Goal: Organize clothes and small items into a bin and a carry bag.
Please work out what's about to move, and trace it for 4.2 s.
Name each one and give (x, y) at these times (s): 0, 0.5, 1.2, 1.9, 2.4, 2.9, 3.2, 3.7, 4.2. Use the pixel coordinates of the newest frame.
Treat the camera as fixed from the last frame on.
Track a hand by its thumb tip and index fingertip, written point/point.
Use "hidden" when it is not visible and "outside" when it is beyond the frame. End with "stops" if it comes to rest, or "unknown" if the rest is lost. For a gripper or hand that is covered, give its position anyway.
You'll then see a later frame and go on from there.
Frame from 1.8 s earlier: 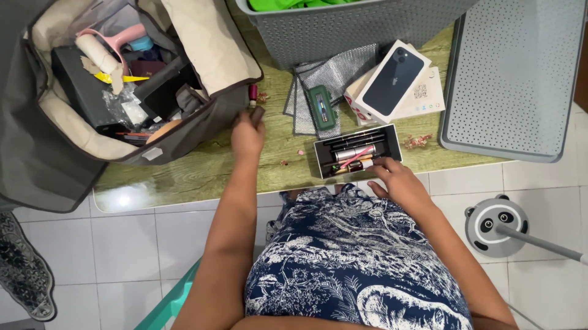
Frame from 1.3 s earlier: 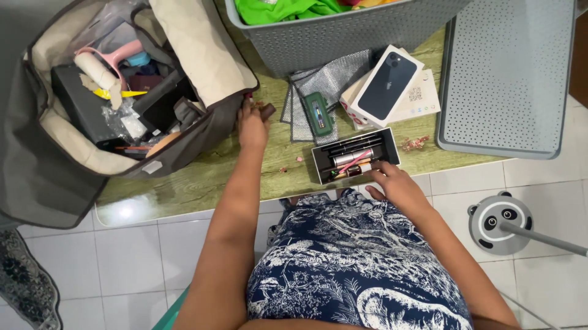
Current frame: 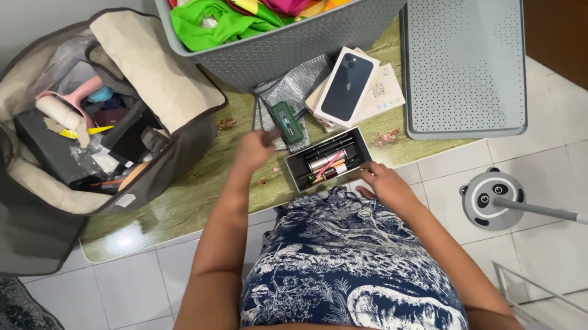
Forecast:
open white cosmetics box: (328, 159) (330, 158) (370, 138) stops
brown cosmetic tube: (270, 137) (347, 158) (391, 138) stops
magenta lip gloss tube: (276, 124) (332, 143) (377, 122) stops
green plastic case: (287, 123) (287, 123) (286, 122) (266, 131) (314, 146) (309, 170) (306, 192) (289, 198) (285, 184)
left hand: (274, 148)/(269, 141) (328, 169)/(322, 155) (308, 149)/(302, 132) (260, 144)/(249, 144) (321, 170)/(299, 158) (327, 191)/(303, 160) (311, 209)/(300, 183) (283, 208)/(275, 194) (275, 194)/(260, 176)
right hand: (358, 188)/(357, 175) (363, 175)/(361, 161) (409, 134)/(409, 131) (409, 131)/(415, 115) (322, 167)/(315, 139) (316, 185)/(322, 167) (317, 207)/(313, 186) (293, 204)/(294, 190) (299, 190)/(289, 168)

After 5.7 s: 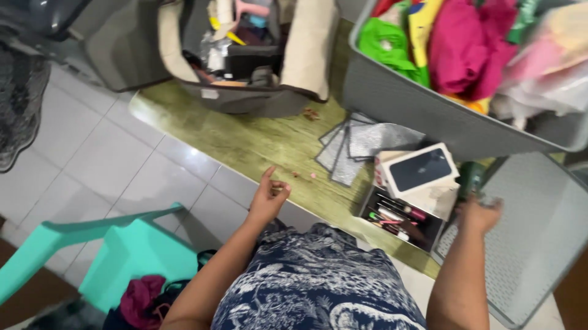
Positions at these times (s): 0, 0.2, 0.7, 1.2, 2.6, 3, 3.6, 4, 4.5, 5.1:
grey carry bag with beige lining: (246, 44) (246, 44) (240, 35) (237, 38) (237, 38) (237, 38) (237, 38) (237, 33) (233, 29) (239, 36)
long flat black box: (252, 60) (252, 60) (252, 60) (234, 59) (237, 36) (331, 69) (296, 103) (269, 46) stops
left hand: (288, 189)/(273, 167) (258, 157)/(245, 138) (202, 115)/(206, 110) (161, 102)/(161, 92) (163, 72)/(160, 67) (156, 91)/(156, 87) (185, 92)/(184, 85) (197, 94)/(203, 86) (192, 99)/(198, 94) (241, 64)/(233, 65)
right hand: (472, 192)/(500, 198) (458, 194)/(484, 185) (224, 106)/(221, 85) (238, 64)/(225, 39) (259, 54)/(258, 44) (353, 94)/(379, 93) (295, 151)/(310, 113) (265, 68)/(268, 48) (255, 79)/(255, 75) (245, 98)/(245, 91)

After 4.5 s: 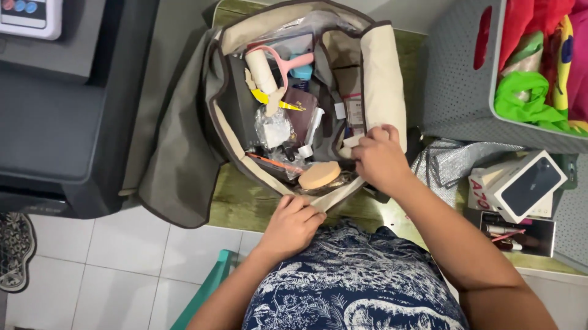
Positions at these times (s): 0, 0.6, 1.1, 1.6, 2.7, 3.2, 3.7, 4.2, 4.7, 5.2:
flat pale pink compact: (354, 112) (354, 112) (354, 112) (354, 112) (354, 112) (353, 113) (353, 115) (335, 156) (320, 168) (374, 192)
small beige box: (353, 141) (353, 141) (353, 141) (353, 141) (353, 141) (353, 141) (353, 141) (374, 141) (399, 140) (474, 212)
left hand: (318, 225)/(323, 217) (333, 148)/(321, 150) (352, 144)/(333, 143) (306, 154)/(297, 154) (328, 165)/(318, 151) (330, 172)/(341, 161) (330, 163)/(323, 146) (323, 163)/(319, 153) (312, 171)/(307, 164) (372, 194)/(367, 188)
right hand: (361, 164)/(360, 160) (363, 193)/(358, 183) (366, 193)/(360, 183) (366, 185)/(362, 179) (367, 121)/(367, 116) (356, 113)/(355, 104) (376, 112)/(363, 99) (362, 134)/(357, 129) (403, 146)/(404, 136) (472, 218)/(467, 199)

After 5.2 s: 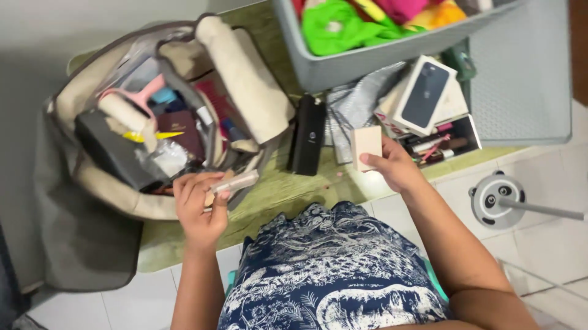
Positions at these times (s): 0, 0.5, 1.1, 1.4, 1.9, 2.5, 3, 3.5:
flat pale pink compact: (234, 182) (308, 180) (358, 185) (384, 181) (422, 166) (433, 145) (426, 152) (426, 152)
small beige box: (367, 148) (474, 137) (426, 152) (410, 151) (408, 156) stops
left hand: (228, 186)/(220, 183) (303, 185)/(297, 179) (357, 191)/(351, 184) (385, 186)/(379, 180) (419, 175)/(413, 167) (373, 176)/(367, 166) (264, 191)/(257, 186) (204, 166)/(202, 156)
right hand: (364, 155)/(359, 138) (479, 143)/(486, 121) (432, 152)/(435, 142) (418, 158)/(424, 151) (444, 172)/(436, 160) (458, 143)/(462, 133) (419, 141)/(420, 135) (241, 164)/(233, 146)

